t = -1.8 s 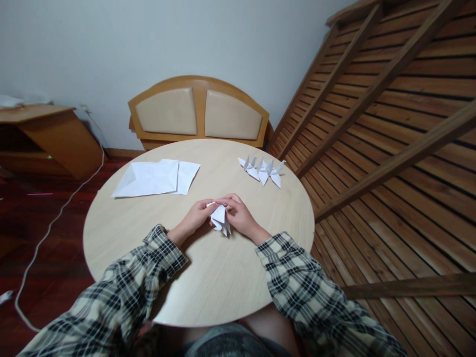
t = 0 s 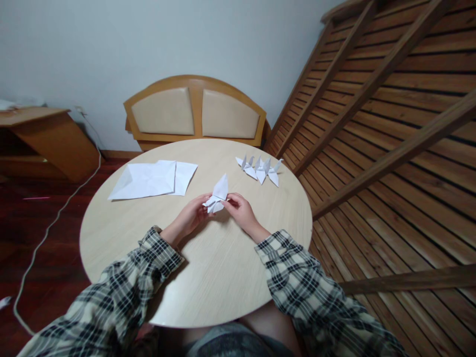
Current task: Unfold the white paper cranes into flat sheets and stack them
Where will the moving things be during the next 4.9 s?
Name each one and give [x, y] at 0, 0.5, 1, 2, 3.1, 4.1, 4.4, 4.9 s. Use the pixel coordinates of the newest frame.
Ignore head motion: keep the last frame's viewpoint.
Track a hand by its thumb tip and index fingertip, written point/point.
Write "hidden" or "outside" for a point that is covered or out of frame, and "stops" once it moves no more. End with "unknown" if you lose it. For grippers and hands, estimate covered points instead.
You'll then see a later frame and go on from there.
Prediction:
left hand: [213, 200]/[217, 197] [210, 200]/[219, 197] [220, 210]/[224, 198] [207, 199]/[205, 202] [219, 204]/[218, 206] [212, 199]/[207, 196] [217, 200]/[209, 205] [211, 196]/[209, 192]
right hand: [221, 202]/[220, 201] [223, 200]/[222, 199] [227, 200]/[225, 197] [231, 201]/[226, 196] [222, 199]/[223, 196] [231, 193]/[232, 200] [224, 199]/[223, 202] [225, 200]/[226, 200]

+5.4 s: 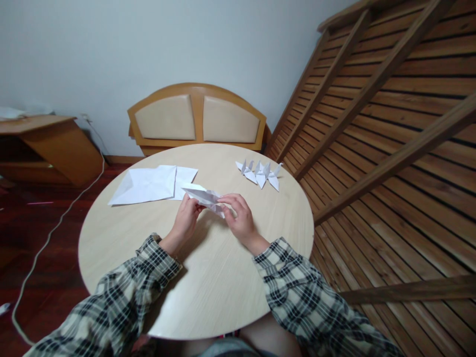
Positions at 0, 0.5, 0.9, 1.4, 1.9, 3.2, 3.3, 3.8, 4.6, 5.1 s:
white paper crane: [206, 198] [207, 203] [210, 204] [209, 207] [214, 200] [219, 201] [219, 201] [214, 199] [215, 202] [215, 204]
left hand: [202, 197]/[200, 197] [204, 197]/[205, 199] [207, 197]/[208, 198] [204, 197]/[204, 200] [214, 204]/[209, 189] [212, 207]/[211, 193] [211, 207]/[211, 196] [206, 197]/[206, 201] [206, 201]/[207, 199] [214, 206]/[210, 199]

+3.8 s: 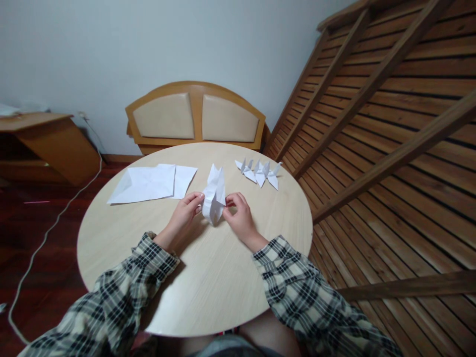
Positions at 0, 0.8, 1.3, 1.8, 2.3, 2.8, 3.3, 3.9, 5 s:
left hand: [206, 196]/[206, 200] [206, 200]/[207, 197] [214, 205]/[209, 198] [212, 206]/[209, 198] [202, 195]/[202, 198] [199, 194]/[198, 198] [206, 199]/[207, 201] [189, 190]/[187, 194] [196, 193]/[196, 191]
right hand: [226, 208]/[224, 205] [224, 198]/[222, 201] [222, 202]/[219, 195] [224, 202]/[222, 200] [228, 200]/[228, 196] [230, 202]/[231, 200] [227, 205]/[228, 196] [239, 192]/[237, 192] [226, 201]/[223, 201]

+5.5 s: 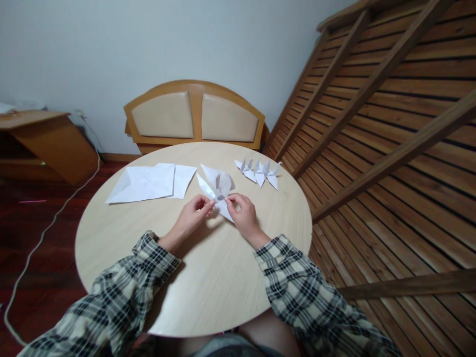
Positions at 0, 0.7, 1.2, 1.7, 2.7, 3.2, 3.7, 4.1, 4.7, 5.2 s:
white paper crane: [216, 190] [215, 193] [213, 199] [214, 200] [220, 198] [220, 201] [210, 201] [206, 201] [214, 188] [210, 183]
left hand: [214, 202]/[210, 205] [215, 205]/[214, 210] [215, 206]/[212, 213] [214, 209]/[213, 214] [215, 206]/[214, 211] [204, 197]/[204, 192] [207, 200]/[204, 184] [206, 203]/[199, 187] [207, 198]/[205, 197] [198, 194]/[196, 196]
right hand: [228, 200]/[225, 203] [229, 200]/[226, 197] [221, 204]/[217, 200] [225, 203]/[219, 198] [231, 196]/[229, 204] [234, 195]/[236, 207] [218, 209]/[214, 210] [215, 214]/[208, 214] [237, 195]/[234, 196] [233, 194]/[236, 185]

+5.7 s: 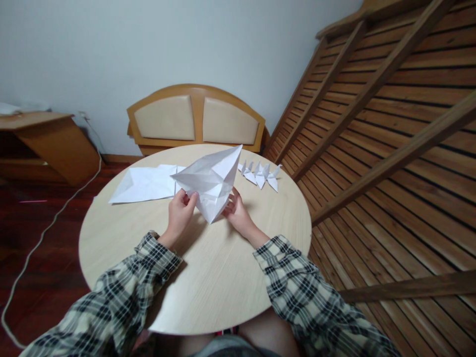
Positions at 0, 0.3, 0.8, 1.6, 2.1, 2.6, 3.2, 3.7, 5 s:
white paper crane: [212, 182] [218, 187] [217, 187] [220, 207] [194, 192] [160, 187] [150, 190] stops
white paper crane: [249, 174] [249, 174] [249, 174] [249, 174] [249, 174] [249, 174] [248, 173] [216, 188] [214, 201]
left hand: [198, 194]/[195, 199] [201, 197]/[201, 194] [196, 193]/[195, 197] [196, 192]/[195, 198] [160, 181]/[165, 192] [140, 191]/[121, 181] [211, 210]/[219, 208] [209, 199]/[205, 190] [213, 195]/[216, 198]
right hand: [217, 210]/[229, 185] [237, 191]/[233, 191] [240, 192]/[238, 193] [246, 188]/[240, 195] [249, 187]/[243, 201] [245, 190]/[240, 199] [257, 183]/[255, 178] [235, 190]/[233, 191] [220, 208]/[223, 198]

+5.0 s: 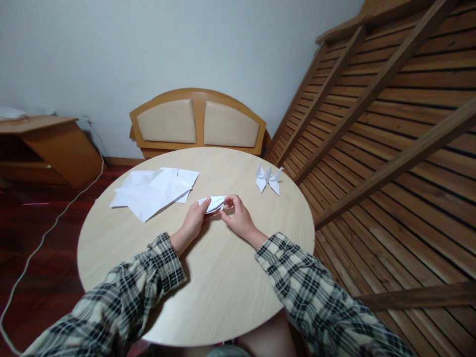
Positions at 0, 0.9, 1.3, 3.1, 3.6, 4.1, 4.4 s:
white paper crane: [215, 204] [217, 206] [220, 203] [218, 216] [223, 214] stops
left hand: [213, 199]/[217, 201] [216, 203]/[220, 204] [215, 199]/[215, 197] [215, 204]/[215, 213] [226, 227]/[228, 219] [225, 218]/[227, 199] [221, 213]/[227, 201]
right hand: [221, 211]/[224, 201] [227, 206]/[224, 201] [230, 203]/[229, 203] [222, 214]/[217, 204] [224, 204]/[227, 210] [231, 199]/[238, 194] [230, 199]/[231, 200]

